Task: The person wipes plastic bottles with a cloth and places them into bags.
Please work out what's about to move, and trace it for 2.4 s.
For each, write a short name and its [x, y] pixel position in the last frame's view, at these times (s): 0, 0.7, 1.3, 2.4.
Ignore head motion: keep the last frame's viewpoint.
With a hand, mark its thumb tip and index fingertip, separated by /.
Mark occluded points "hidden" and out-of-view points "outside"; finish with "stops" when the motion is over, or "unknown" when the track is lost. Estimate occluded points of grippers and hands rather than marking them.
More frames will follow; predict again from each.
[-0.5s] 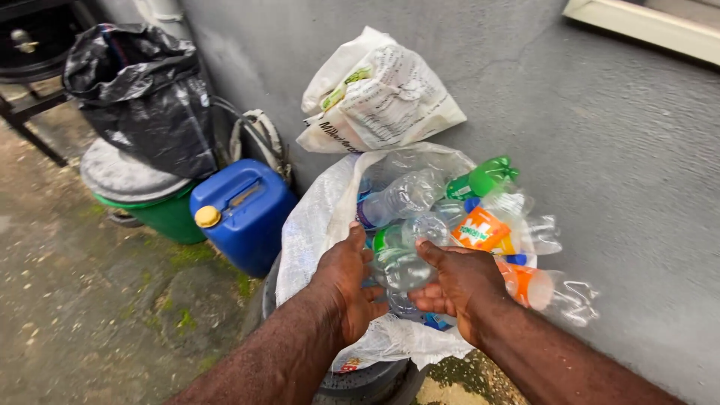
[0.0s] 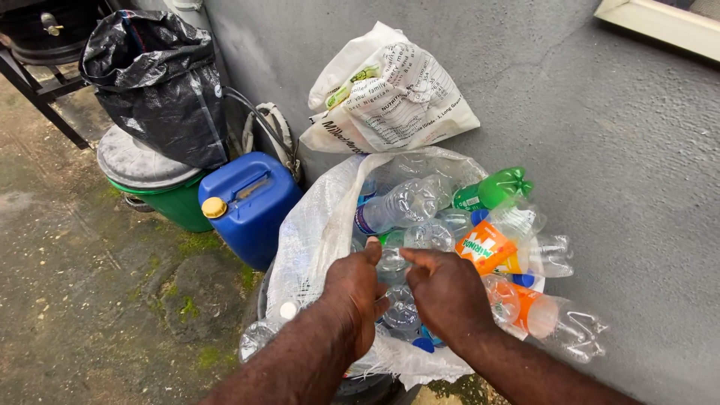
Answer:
bunch of clear plastic bottles: [399, 281] [396, 292] [398, 314] hidden
left hand: [374, 242]/[370, 268] [359, 235]/[369, 275] [271, 224]/[351, 250] unknown
right hand: [411, 274]/[407, 254] [399, 311]/[385, 280] [444, 239]/[407, 243] unknown

